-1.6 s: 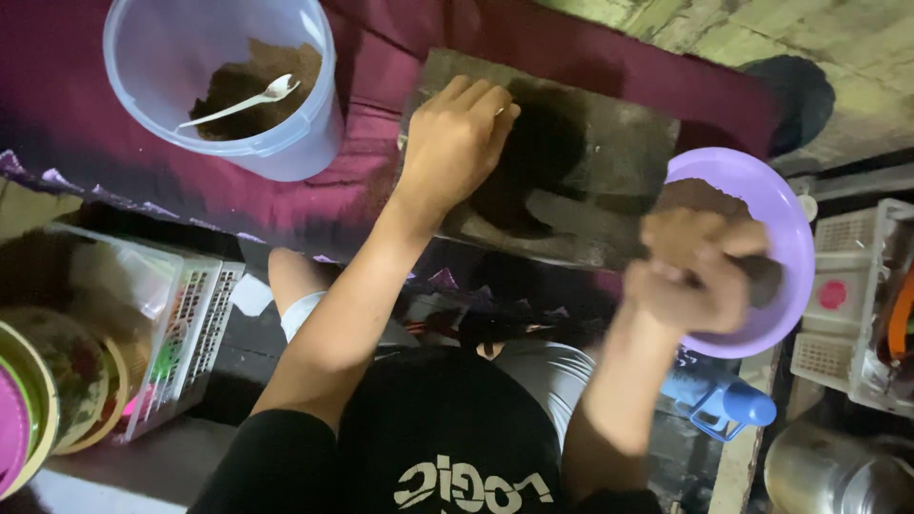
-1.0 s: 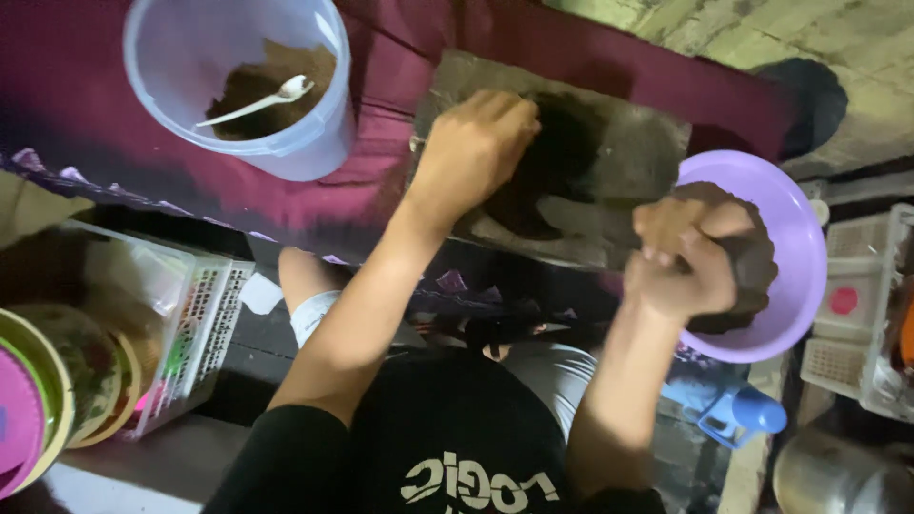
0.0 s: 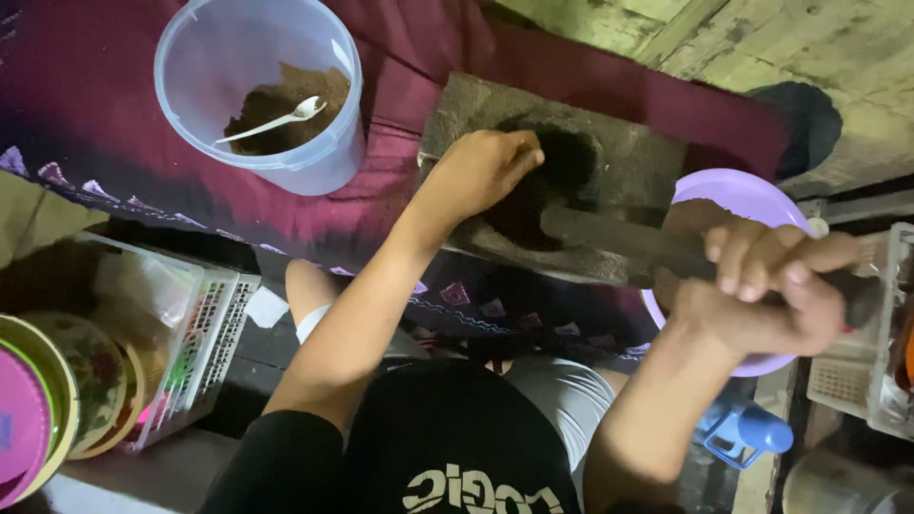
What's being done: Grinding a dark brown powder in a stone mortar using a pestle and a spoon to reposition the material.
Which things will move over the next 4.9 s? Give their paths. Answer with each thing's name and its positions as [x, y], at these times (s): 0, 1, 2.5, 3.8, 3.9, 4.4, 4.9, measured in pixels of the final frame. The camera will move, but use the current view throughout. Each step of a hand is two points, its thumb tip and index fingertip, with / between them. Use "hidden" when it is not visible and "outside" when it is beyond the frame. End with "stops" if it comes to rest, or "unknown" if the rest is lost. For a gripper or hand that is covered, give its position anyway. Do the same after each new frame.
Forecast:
dark cylindrical pestle: [671, 251] [637, 227] [626, 219] [634, 226] [638, 235] [615, 230] [623, 234]
left hand: [540, 157]/[532, 160] [524, 117]/[509, 132] [544, 138]/[528, 148] [530, 120]/[512, 131] [528, 122]/[512, 132] [525, 116]/[510, 127] [541, 161]/[536, 162]
right hand: [795, 272]/[790, 286] [695, 227]/[685, 246] [666, 213]/[679, 214] [684, 224]/[682, 249] [686, 232]/[679, 260] [662, 232]/[641, 268] [666, 239]/[677, 247]

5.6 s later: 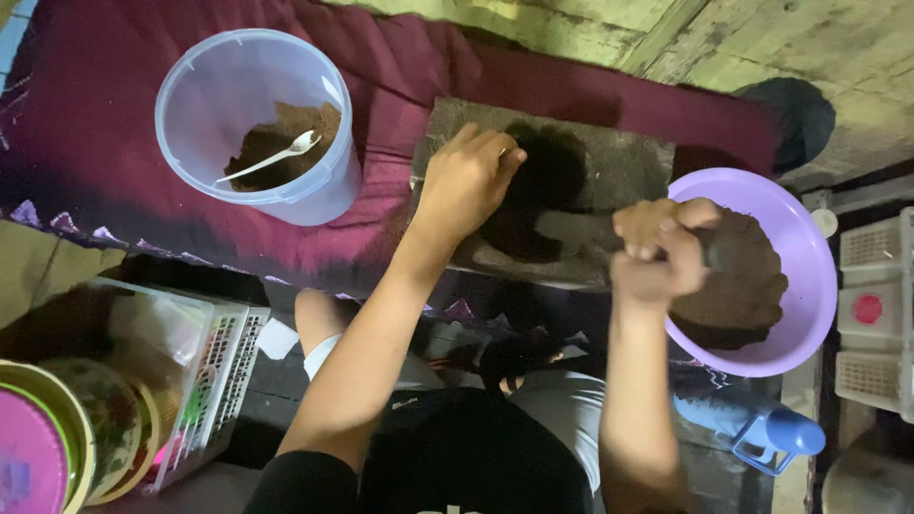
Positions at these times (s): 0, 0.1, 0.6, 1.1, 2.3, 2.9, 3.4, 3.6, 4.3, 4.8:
dark cylindrical pestle: [614, 236] [615, 232] [655, 253] [616, 226] [625, 232] [638, 241] [626, 240] [651, 245] [607, 221] [623, 236]
left hand: [521, 152]/[503, 161] [519, 142]/[504, 154] [524, 175]/[504, 186] [521, 146]/[501, 156] [516, 145]/[500, 154] [520, 159]/[498, 177] [522, 186]/[510, 190] [518, 188]/[514, 189] [515, 166]/[502, 175] [520, 159]/[509, 166]
right hand: [665, 226]/[678, 238] [665, 226]/[682, 246] [764, 262]/[769, 278] [679, 217]/[670, 240] [683, 226]/[695, 243] [705, 234]/[719, 250] [682, 225]/[696, 245] [737, 246]/[745, 260] [651, 219]/[671, 217] [682, 241]/[689, 251]

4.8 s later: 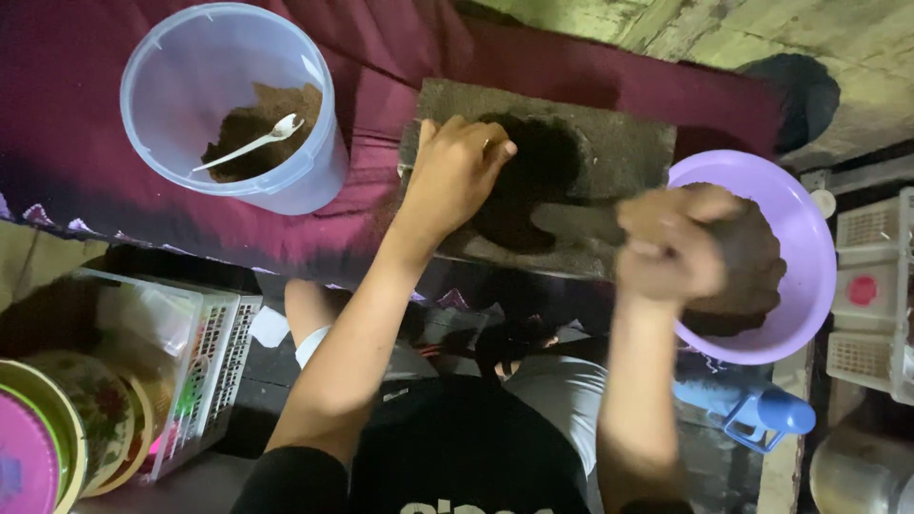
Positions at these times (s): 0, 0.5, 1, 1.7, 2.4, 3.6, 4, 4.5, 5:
dark cylindrical pestle: [623, 228] [626, 221] [675, 224] [626, 211] [639, 197] [653, 195] [652, 193] [642, 191] [641, 192]
left hand: [515, 145]/[503, 152] [509, 233]/[506, 233] [488, 210]/[482, 214] [490, 249]/[496, 240] [494, 244]/[498, 243] [512, 200]/[516, 201] [507, 175]/[519, 162] [531, 189]/[553, 183] [514, 226]/[520, 229]
right hand: [685, 234]/[692, 244] [685, 213]/[679, 236] [796, 236]/[789, 269] [750, 192]/[726, 221] [778, 199]/[734, 213] [790, 215]/[740, 220] [790, 217]/[742, 223] stops

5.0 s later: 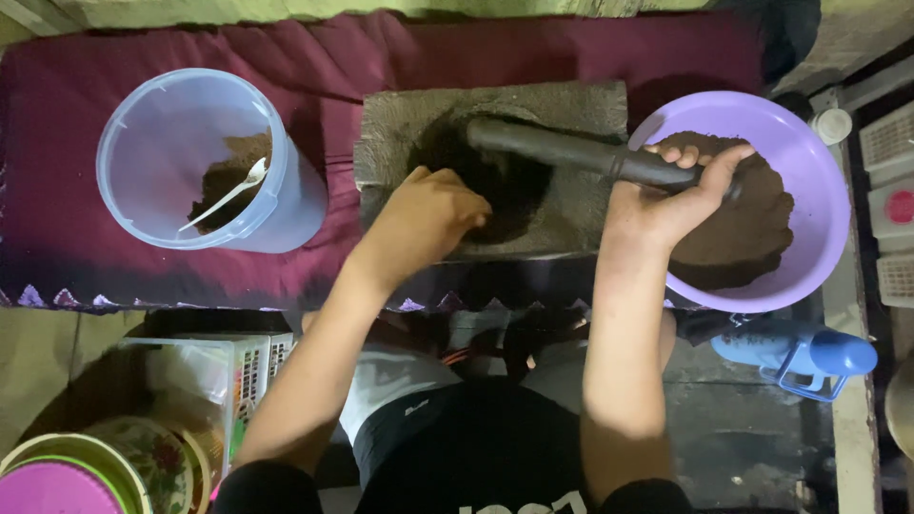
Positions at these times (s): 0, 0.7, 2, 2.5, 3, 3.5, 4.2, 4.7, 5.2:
left hand: [477, 219]/[485, 220] [435, 152]/[443, 146] [428, 196]/[428, 197] [419, 192]/[437, 182] [451, 195]/[449, 202] [444, 192]/[457, 194] [448, 205]/[455, 211] [432, 156]/[436, 172] [420, 174]/[420, 186]

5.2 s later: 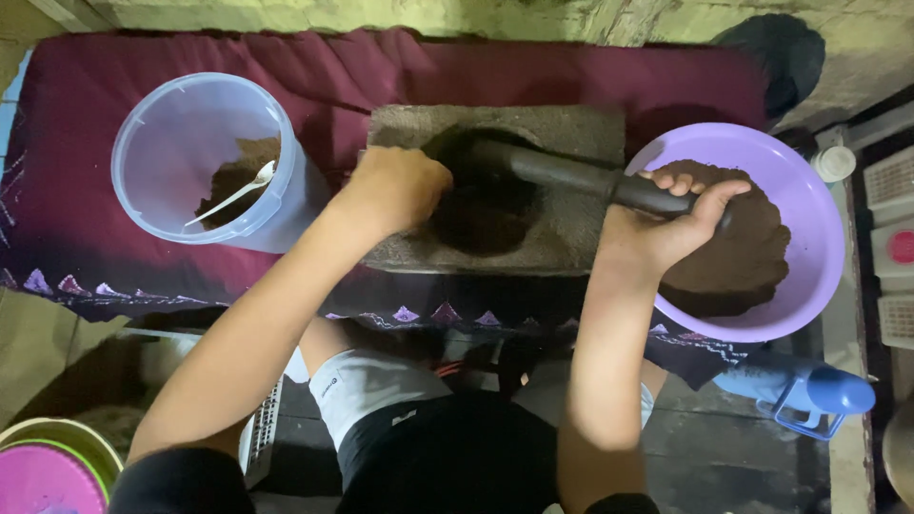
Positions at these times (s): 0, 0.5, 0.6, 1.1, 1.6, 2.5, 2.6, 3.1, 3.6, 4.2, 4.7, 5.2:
dark cylindrical pestle: [593, 180] [595, 181] [593, 180] [592, 181] [586, 183] [593, 220] [573, 232] [584, 241] [564, 242] [548, 233] [546, 229] [532, 220]
left hand: [421, 185]/[420, 196] [441, 210]/[440, 215] [442, 218]/[440, 221] [448, 201]/[448, 213] [395, 195]/[409, 190] [421, 178]/[422, 166] [424, 177]/[425, 172] [421, 174]/[419, 177] [419, 169]/[417, 171] stops
right hand: [750, 183]/[696, 196] [750, 183]/[691, 199] [746, 185]/[692, 200] [747, 187]/[689, 202] [745, 189]/[688, 206] [746, 220]/[730, 238] [667, 218]/[648, 247] [655, 264]/[680, 269] [615, 260]/[640, 254] [612, 261]/[624, 261] [596, 232]/[613, 229] [574, 218]/[601, 211]

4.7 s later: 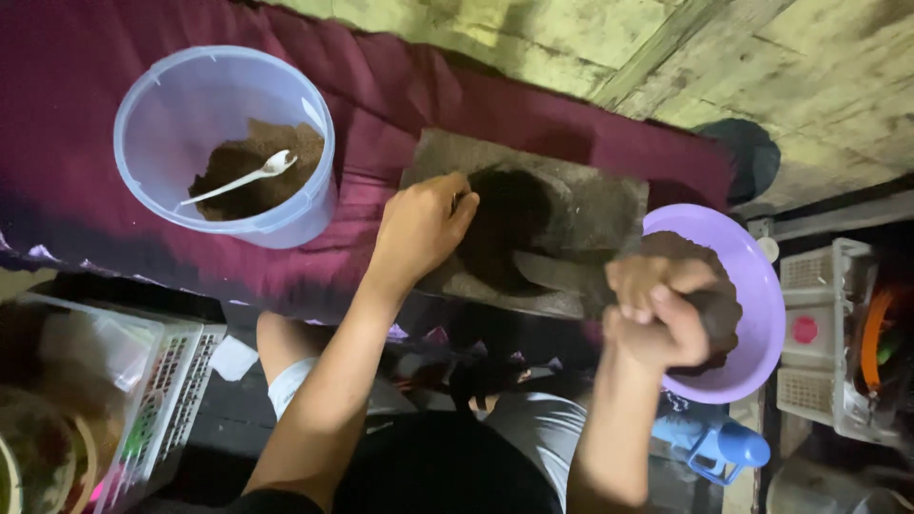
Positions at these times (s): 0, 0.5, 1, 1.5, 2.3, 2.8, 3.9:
dark cylindrical pestle: [606, 286] [588, 272] [572, 253] [581, 235] [474, 195] [487, 203] [494, 145]
metal spoon: [460, 193] [460, 193] [462, 192] [516, 183] [601, 178] [608, 173] [628, 202]
left hand: [473, 201]/[463, 201] [475, 196]/[465, 196] [474, 201]/[471, 192] [527, 189]/[523, 182] [531, 196]/[511, 188] [500, 192]/[477, 186] [512, 100]/[501, 95]
right hand: [655, 298]/[673, 299] [631, 279]/[657, 278] [588, 231]/[597, 246] [528, 227]/[533, 222] [598, 187]/[604, 156] [594, 180]/[596, 157] [641, 195]/[637, 195]

